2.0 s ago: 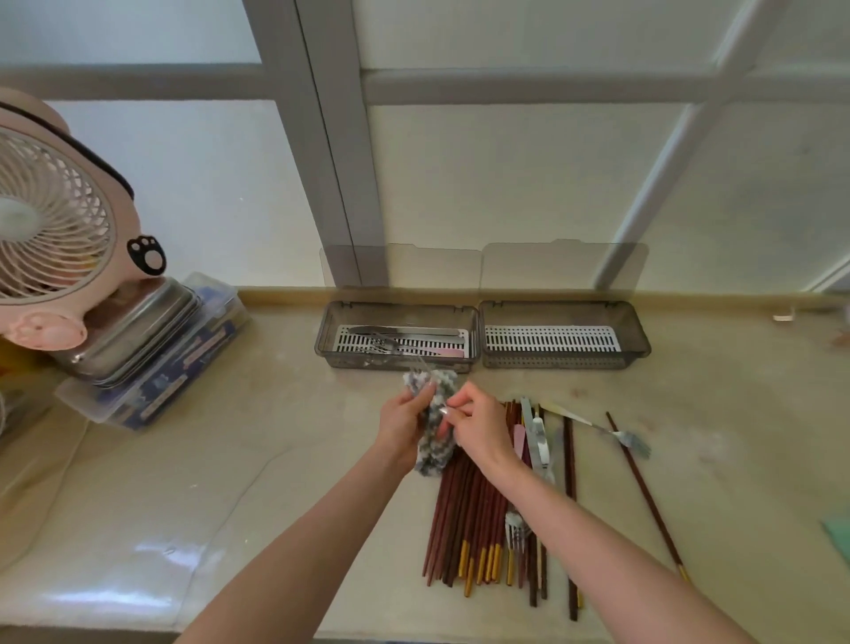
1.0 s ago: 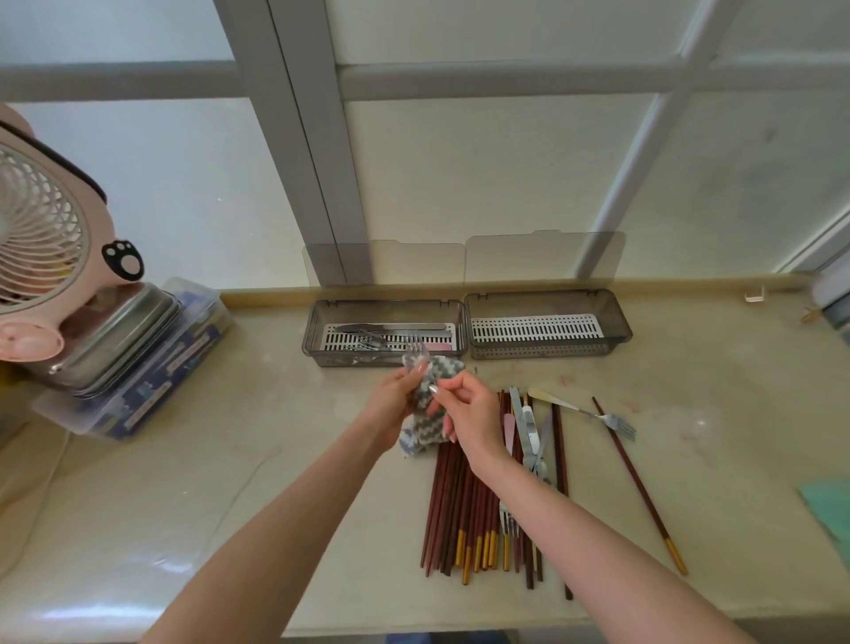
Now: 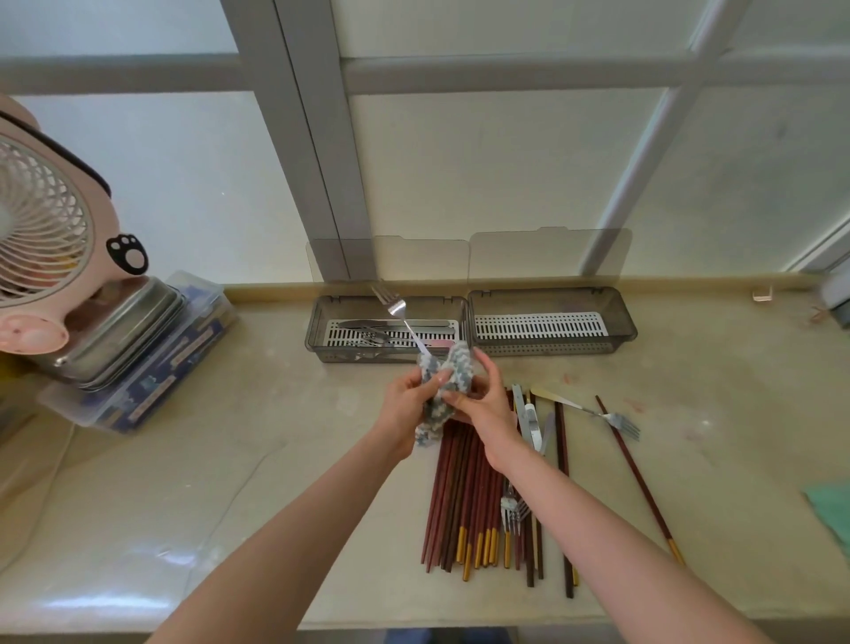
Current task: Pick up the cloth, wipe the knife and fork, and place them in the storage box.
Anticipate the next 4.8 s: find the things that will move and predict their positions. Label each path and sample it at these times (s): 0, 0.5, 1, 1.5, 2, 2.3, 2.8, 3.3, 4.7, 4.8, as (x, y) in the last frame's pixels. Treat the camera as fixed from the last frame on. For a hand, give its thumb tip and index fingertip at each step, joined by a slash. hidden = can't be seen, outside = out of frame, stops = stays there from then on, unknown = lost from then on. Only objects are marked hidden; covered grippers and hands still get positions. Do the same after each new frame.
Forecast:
gray and white striped cloth: (442, 389) (430, 425) (402, 413) (398, 425) (455, 409) (454, 420) (448, 415) (444, 407) (417, 402) (412, 396)
fork with light blue handle: (416, 337) (408, 348) (406, 296) (400, 343) hidden hidden hidden hidden hidden hidden
fork with pink handle: (509, 485) (509, 485) (509, 485) (509, 485) (509, 485) (509, 485) (513, 468) (517, 387) (438, 407) (433, 401)
left hand: (449, 377)/(455, 381) (433, 380)/(430, 380) (403, 366)/(402, 385) (385, 407)/(409, 410) (447, 410)/(455, 393) (443, 408)/(466, 408) (436, 398)/(454, 399) (431, 388)/(439, 386) (419, 346)/(403, 351) (407, 334)/(390, 341)
right hand: (440, 394)/(466, 353) (429, 392)/(433, 371) (410, 311)/(406, 314) (418, 326)/(418, 335) (515, 434)/(526, 443) (511, 439)/(507, 429) (506, 429)/(511, 443) (528, 371)/(535, 363) (445, 422)/(436, 425) (444, 415)/(433, 416)

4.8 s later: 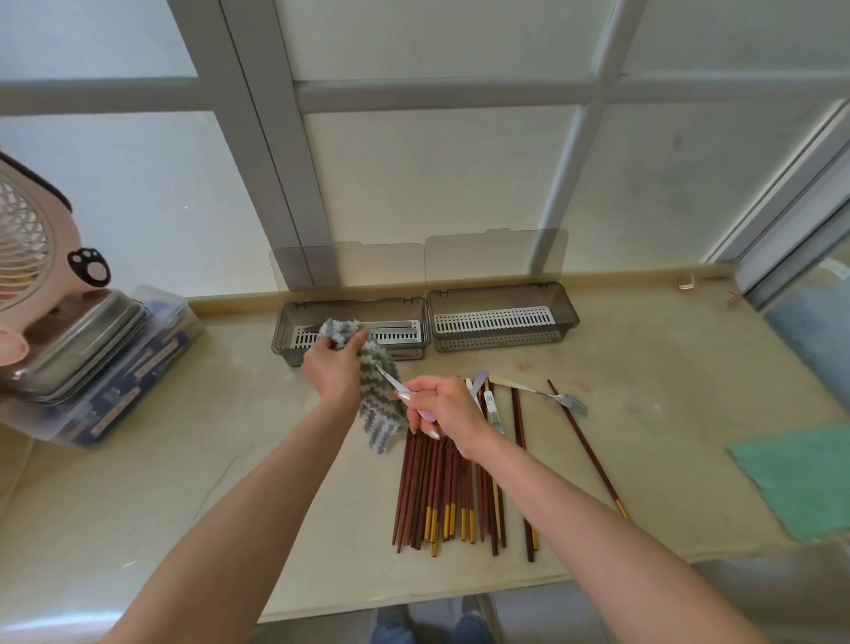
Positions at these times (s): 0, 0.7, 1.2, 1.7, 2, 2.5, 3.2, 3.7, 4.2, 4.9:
gray and white striped cloth: (375, 385) (359, 373) (390, 383) (393, 363) (408, 369) (386, 401) (358, 416) (385, 390) (383, 395) (397, 384)
fork with pink handle: (389, 378) (412, 379) (386, 357) (380, 337) (378, 309) (377, 316) (355, 342) hidden hidden hidden
fork with lavender handle: (477, 390) (477, 390) (477, 390) (477, 390) (477, 390) (477, 390) (477, 390) (464, 400) (462, 386) (422, 388)
left hand: (366, 327)/(352, 336) (320, 321)/(335, 339) (373, 334)/(383, 339) (387, 335)/(399, 341) (404, 356)/(411, 358) (390, 374)/(381, 377) (337, 382)/(350, 388) (372, 381)/(388, 374) (367, 380)/(389, 380) (406, 358)/(409, 362)
right hand: (403, 397)/(394, 400) (420, 387)/(410, 391) (406, 389)/(393, 373) (398, 391)/(411, 373) (400, 377)/(421, 346) (385, 336)/(385, 335) (369, 338)/(383, 351) (482, 407)/(459, 412) (460, 390)/(457, 397) (407, 377)/(408, 375)

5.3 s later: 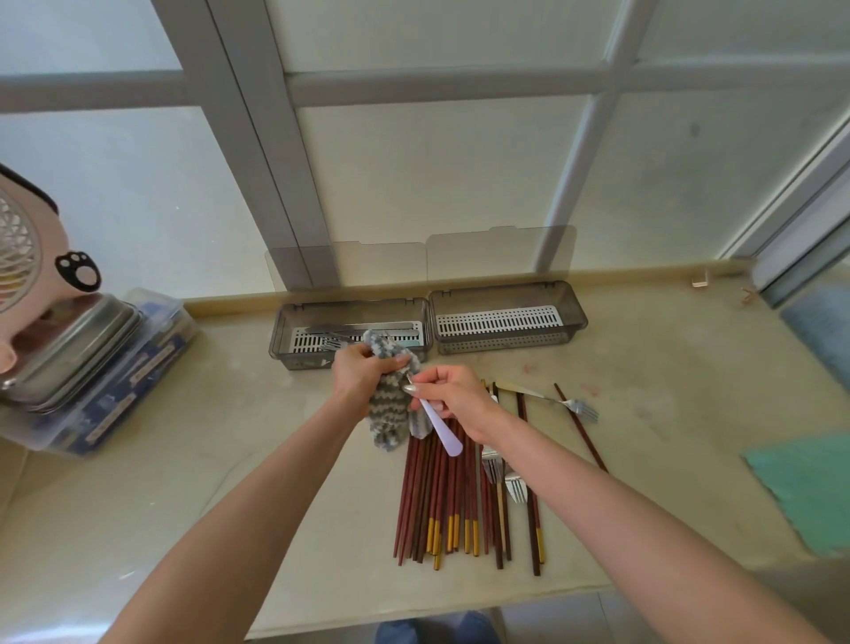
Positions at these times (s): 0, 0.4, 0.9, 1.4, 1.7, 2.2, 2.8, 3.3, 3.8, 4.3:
gray and white striped cloth: (392, 396) (357, 372) (409, 420) (403, 421) (409, 431) (404, 432) (347, 424) (371, 420) (427, 410) (423, 405)
fork with lavender handle: (426, 408) (424, 410) (401, 383) (392, 407) (401, 383) (399, 360) (361, 328) hidden hidden hidden
all-steel fork: (487, 437) (487, 437) (487, 437) (487, 437) (487, 437) (487, 437) (487, 437) (487, 437) (485, 431) (467, 401)
left hand: (410, 360)/(395, 357) (346, 326)/(335, 337) (393, 359)/(413, 377) (406, 372)/(409, 389) (412, 388)/(413, 407) (405, 384)/(407, 401) (331, 382)/(343, 396) (355, 384)/(376, 392) (408, 374)/(428, 381) (401, 377)/(417, 377)
right hand: (408, 393)/(412, 388) (411, 404)/(412, 400) (407, 373)/(408, 376) (411, 362)/(410, 366) (419, 355)/(417, 359) (401, 352)/(399, 359) (389, 319)/(384, 321) (414, 315)/(411, 320) (477, 423)/(493, 423) (474, 393)/(471, 398)

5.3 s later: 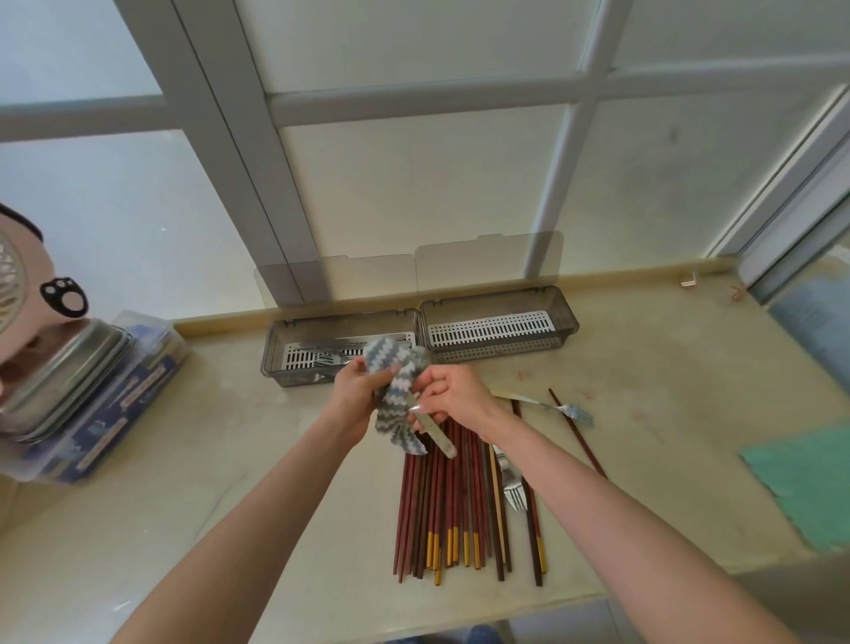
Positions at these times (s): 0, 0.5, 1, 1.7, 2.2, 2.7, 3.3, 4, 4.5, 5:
gray and white striped cloth: (396, 388) (354, 375) (396, 411) (377, 374) (391, 383) (390, 421) (366, 424) (389, 423) (431, 425) (431, 426)
all-steel fork: (422, 416) (421, 406) (394, 387) (371, 368) (364, 333) (357, 362) (360, 334) (363, 345) stops
all-steel fork: (506, 465) (506, 465) (506, 465) (506, 465) (506, 465) (506, 465) (506, 465) (506, 465) (501, 454) (495, 433)
left hand: (397, 371)/(394, 365) (343, 346)/(342, 349) (388, 366)/(393, 372) (368, 340)/(372, 350) (384, 351)/(388, 355) (371, 404)/(379, 398) (370, 382)/(367, 393) (381, 383)/(390, 400) (426, 385)/(434, 404) (405, 414)/(423, 411)
right hand: (419, 407)/(411, 396) (427, 414)/(417, 401) (396, 397)/(396, 381) (392, 428)/(389, 390) (389, 385)/(422, 350) (383, 391)/(392, 398) (371, 342)/(364, 335) (441, 327)/(428, 321) (479, 428)/(501, 415) (489, 403)/(490, 401)

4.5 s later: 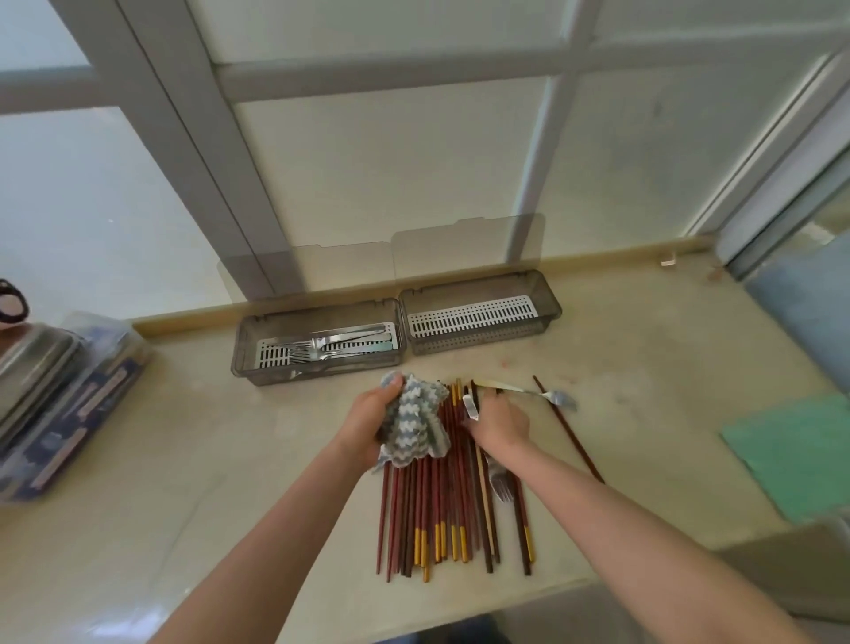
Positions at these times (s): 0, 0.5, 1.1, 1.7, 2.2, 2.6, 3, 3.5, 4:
gray and white striped cloth: (414, 421) (414, 423) (388, 402) (349, 386) (383, 376) (363, 372) (381, 378) (371, 401) (365, 423)
all-steel fork: (486, 447) (480, 428) (407, 379) (380, 399) (365, 377) (349, 361) (346, 332) (332, 332) (348, 327)
left hand: (407, 380)/(416, 399) (386, 411)/(406, 407) (378, 376)/(387, 370) (319, 357)/(311, 360) (361, 344)/(372, 358) (358, 341)/(364, 354) (378, 354)/(389, 361) (375, 380)/(375, 379) (375, 382)/(365, 394)
right hand: (464, 419)/(486, 405) (473, 394)/(474, 392) (430, 387)/(434, 377) (412, 419)/(411, 415) (390, 404)/(391, 402) (384, 403)/(378, 393) (376, 388)/(416, 340) (378, 399)/(376, 384) (361, 346)/(371, 332)

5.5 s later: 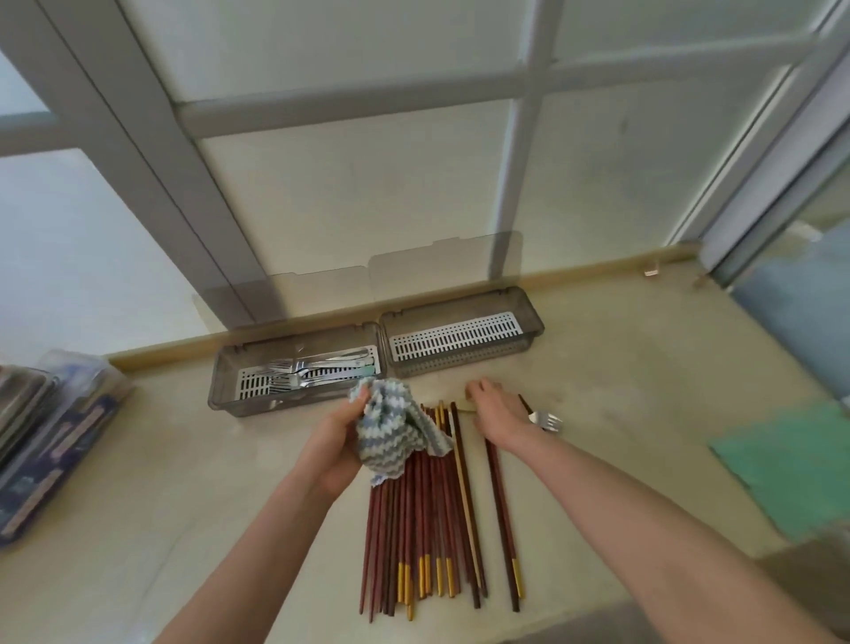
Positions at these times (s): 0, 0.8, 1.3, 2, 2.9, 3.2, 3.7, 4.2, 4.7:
gray and white striped cloth: (394, 428) (370, 419) (320, 425) (332, 419) (330, 416) (330, 440) (324, 467) (303, 463) (283, 474)
fork with pale yellow handle: (510, 414) (388, 381) (314, 425) (314, 407) (269, 380) (268, 386) (291, 371) (307, 364) (308, 373)
left hand: (374, 392)/(397, 396) (345, 388)/(372, 393) (296, 397)/(295, 399) (314, 388)/(328, 393) (322, 393)/(331, 396) (324, 418)/(331, 419) (337, 424)/(328, 426) (269, 435)/(285, 432) (254, 449)/(275, 443)
right hand: (486, 410)/(472, 395) (429, 368)/(428, 368) (364, 444)/(365, 445) (359, 434)/(360, 437) (342, 421)/(355, 387) (332, 430)/(329, 414) (317, 387)/(315, 376) (318, 353)/(317, 360) (329, 377)/(325, 379)

